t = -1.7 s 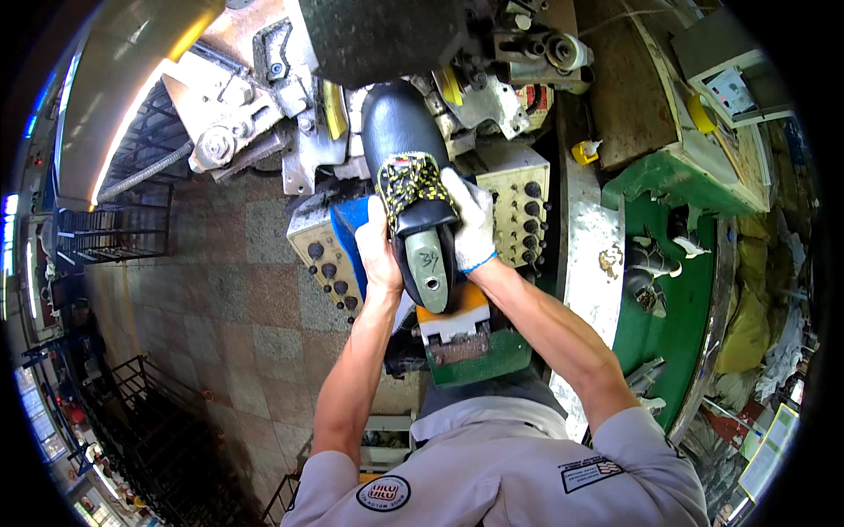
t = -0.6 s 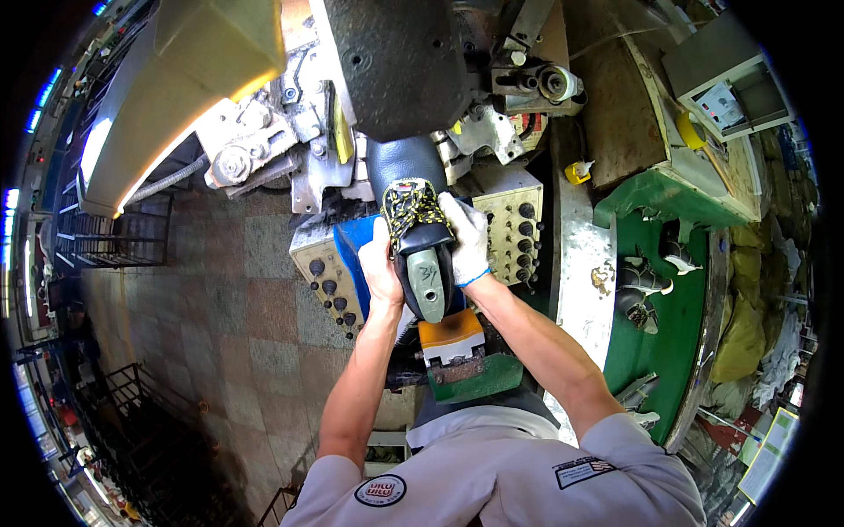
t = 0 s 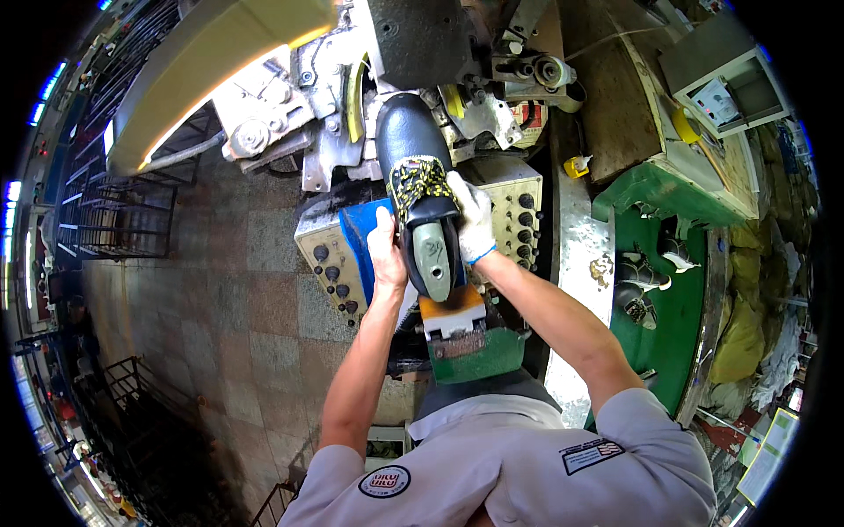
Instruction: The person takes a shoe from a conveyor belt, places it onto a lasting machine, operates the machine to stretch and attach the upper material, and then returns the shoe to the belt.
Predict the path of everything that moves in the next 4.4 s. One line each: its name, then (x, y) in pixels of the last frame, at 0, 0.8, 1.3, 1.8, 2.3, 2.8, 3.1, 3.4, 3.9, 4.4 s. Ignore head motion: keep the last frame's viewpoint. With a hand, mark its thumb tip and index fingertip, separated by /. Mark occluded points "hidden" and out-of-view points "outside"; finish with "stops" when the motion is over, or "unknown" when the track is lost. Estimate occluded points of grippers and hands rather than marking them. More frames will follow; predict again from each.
black shoe with white insole on a last: hidden (366, 316) (536, 312) (567, 356) (592, 351) (612, 350) (621, 383) (637, 396) (637, 396) hidden
black shoe with orange toe stitching: (641, 274) (641, 274) (641, 274) (641, 274) (641, 274) (641, 274) (641, 274) (634, 281) (664, 249) (527, 271)
left hand: (388, 221)/(409, 220) (392, 366)/(358, 356) (517, 261)/(522, 254) (650, 319)/(633, 326) (669, 333)/(657, 329) (667, 326)/(659, 323) (622, 319)/(612, 311) (567, 319)/(561, 318) (592, 277)/(589, 268) (485, 211)/(474, 227)
right hand: (450, 185)/(440, 186) (525, 300)/(519, 268) (603, 320)/(564, 271) (630, 365)/(607, 328) (653, 364)/(640, 330) (660, 344)/(645, 328) (648, 350)/(646, 349) (644, 275)/(638, 289) (667, 263)/(660, 246) (548, 245)/(526, 242)

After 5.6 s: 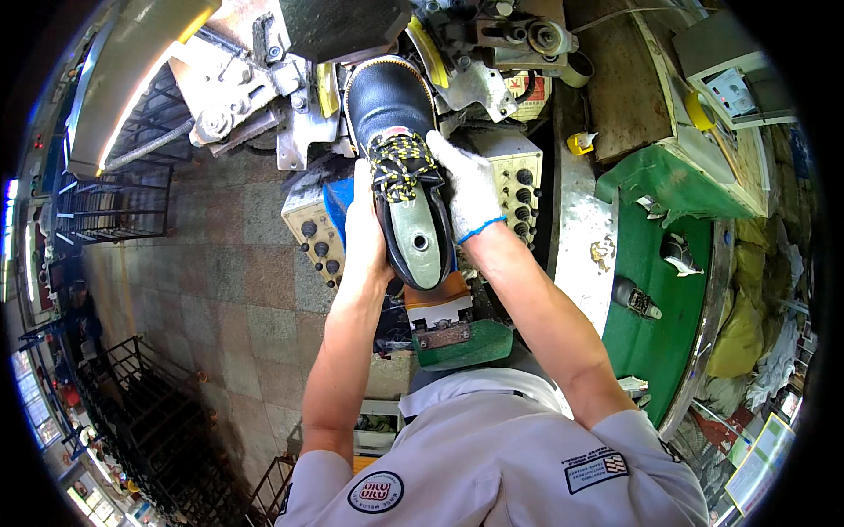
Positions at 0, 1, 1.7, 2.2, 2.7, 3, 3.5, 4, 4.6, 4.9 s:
black shoe with yellow laces on a last: hidden hidden (397, 269) (378, 290) (532, 300) (618, 317) (635, 367) stops
black shoe with orange toe stitching: (400, 171) (401, 181) (401, 211) (401, 211) (401, 211) (401, 211) (391, 186) (662, 342) (694, 346) (689, 359)
left hand: (358, 166)/(400, 158) (364, 178)/(396, 175) (417, 284)/(381, 283) (394, 305)/(357, 297) (510, 379)/(504, 337) (398, 196)/(348, 180) (366, 199)/(364, 189) (506, 305)/(507, 285) (692, 309)/(678, 301) (697, 335)/(687, 309)
right hand: (435, 138)/(419, 142) (437, 155)/(417, 170) (575, 254)/(572, 242) (538, 276)/(541, 239) (577, 264)/(554, 246) (651, 284)/(639, 283) (624, 288)/(631, 276) (663, 293)/(609, 244) (674, 346)/(678, 293) (692, 356)/(683, 322)

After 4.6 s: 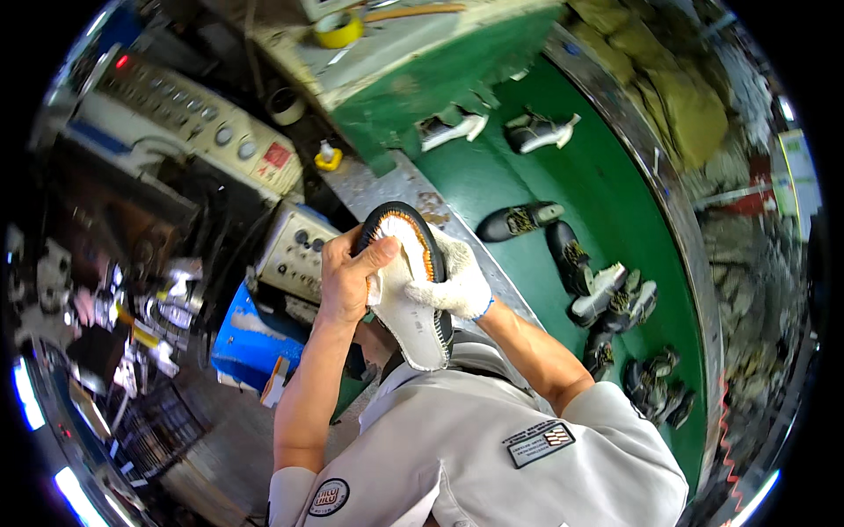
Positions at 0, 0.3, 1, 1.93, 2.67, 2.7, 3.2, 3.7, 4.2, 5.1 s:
black shoe with orange toe stitching: (406, 283) (534, 243) (572, 228) (607, 205) hidden hidden hidden hidden hidden hidden
black laced shoe on a last marked 39: (538, 130) (538, 130) (538, 130) (513, 154) (228, 341) (224, 344) (202, 338) (198, 340) (208, 334) (214, 345)
left hand: (393, 240)/(399, 237) (502, 218)/(486, 196) (528, 222)/(510, 198) (376, 261)/(372, 256) (208, 352)/(206, 345) (205, 358)/(202, 350) (195, 359)/(204, 340) (194, 357)/(204, 339) (202, 353)/(215, 336) (205, 376)/(208, 363)
right hand: (406, 295)/(399, 226) (546, 230)/(508, 206) (572, 195)/(562, 202) (525, 164)/(502, 155) (229, 325)/(231, 318) (222, 327)/(225, 319) (202, 322)/(210, 297) (192, 322)/(196, 307) (205, 318)/(214, 324) (255, 300)/(260, 286)

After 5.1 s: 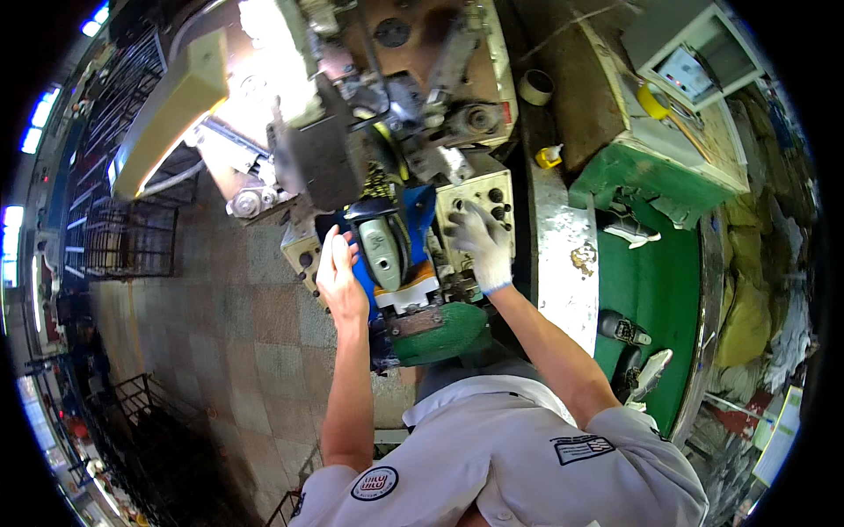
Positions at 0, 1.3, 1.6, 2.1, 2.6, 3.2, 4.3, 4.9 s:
black laced shoe on a last marked 39: (378, 217) (364, 209) (376, 205) (366, 269) hidden hidden hidden (394, 312)
black shoe with orange stitching and red tongue label: (630, 228) (608, 253) (508, 252) (420, 249) (378, 207) (368, 199) (373, 205) (374, 216)
left hand: (339, 239)/(338, 227) (386, 239)/(356, 224) (405, 231)/(362, 214) (329, 234)/(315, 207) (336, 190)/(325, 181) (334, 198)/(369, 199) (345, 205)/(376, 203) (398, 309)/(389, 312)
right hand: (470, 217)/(466, 206) (633, 263)/(605, 242) (546, 249)/(514, 241) (455, 227)/(430, 227) (407, 186)/(398, 183) (396, 180)/(386, 185) (403, 178)/(388, 195) (560, 271)/(553, 267)

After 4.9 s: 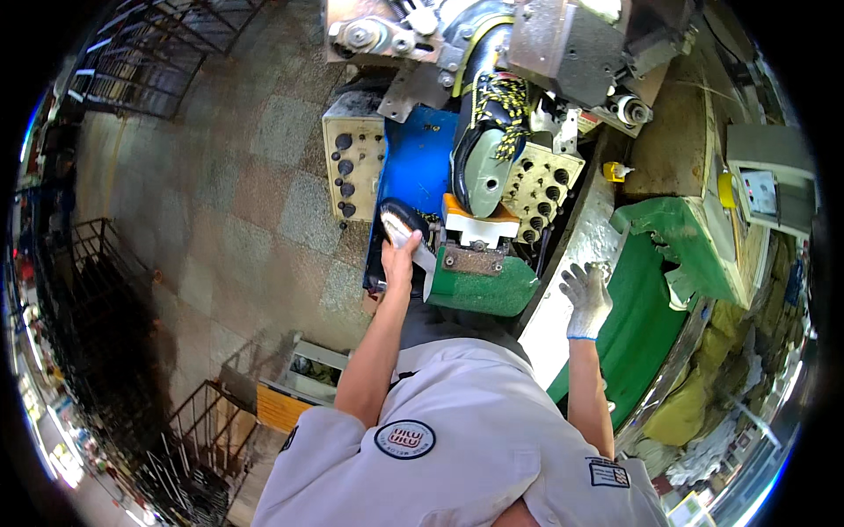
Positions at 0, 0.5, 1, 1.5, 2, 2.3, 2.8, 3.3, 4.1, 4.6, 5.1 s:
black laced shoe on a last marked 39: (406, 235) (445, 232) (402, 246) (534, 268) (592, 351) stops
black shoe with orange stitching and red tongue label: (491, 128) (491, 128) (491, 128) (491, 128) (520, 160) (598, 289) (611, 325) (609, 333) (594, 408) stops
black laced shoe with white toe edge: (678, 286) (678, 286) (678, 286) (678, 286) (678, 286) (678, 286) (678, 286) (678, 286) (678, 286) (668, 296) (610, 258)
left hand: (417, 233)/(402, 232) (429, 213)/(434, 210) (390, 232)/(387, 224) (503, 131)/(455, 94) (486, 158)/(480, 144) (580, 285)/(594, 322) (660, 326)/(654, 314) (664, 340)/(658, 336) (562, 308)/(559, 298) (537, 300)/(537, 293) (625, 203)/(611, 201)
right hand: (596, 274)/(587, 266) (589, 258)/(586, 248) (591, 251)/(587, 229) (596, 240)/(568, 228) (633, 326)/(640, 333) (664, 302)/(643, 259) (664, 357)/(672, 318) (671, 371)/(669, 347) (664, 296)/(652, 301) (670, 307)/(666, 295) (621, 276)/(605, 256)

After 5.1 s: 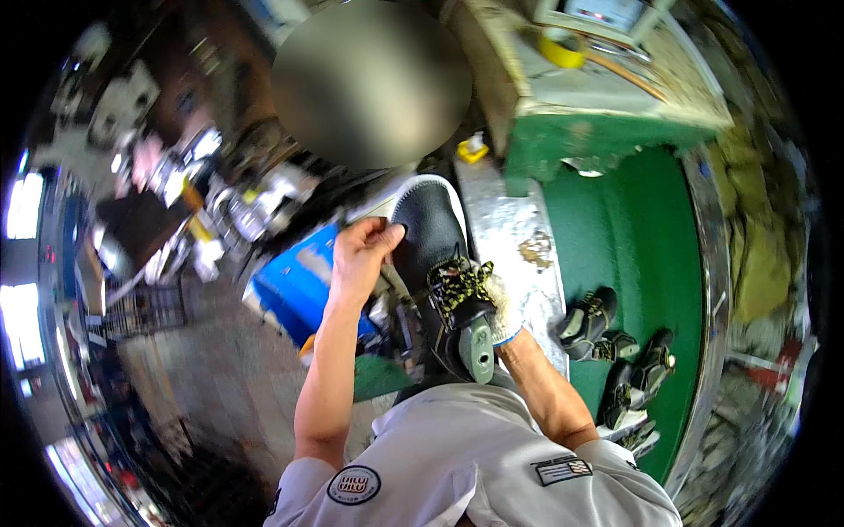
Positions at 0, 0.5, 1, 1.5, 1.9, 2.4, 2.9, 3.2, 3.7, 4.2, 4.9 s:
black laced shoe with white toe edge: (443, 274) (285, 290) (262, 265) (242, 275) (255, 268) (261, 260) (259, 261) (264, 265) (260, 265) (258, 276) (258, 276)
left hand: (396, 226)/(395, 231) (250, 286)/(243, 272) (252, 277)/(272, 260) (236, 290)/(266, 283) (253, 281)/(271, 267) (258, 279)/(282, 265) (260, 277)/(281, 266) (258, 276)/(287, 268) (254, 276)/(284, 263) (271, 288)/(248, 281) (256, 298)/(233, 297)
right hand: (482, 273)/(457, 266) (296, 261)/(295, 259) (270, 242)/(275, 243) (255, 241)/(267, 209) (265, 235)/(280, 206) (279, 242)/(287, 226) (281, 248)/(287, 257) (292, 246)/(290, 257) (287, 243)/(289, 257) (448, 253)/(448, 247) (564, 156)/(565, 164)

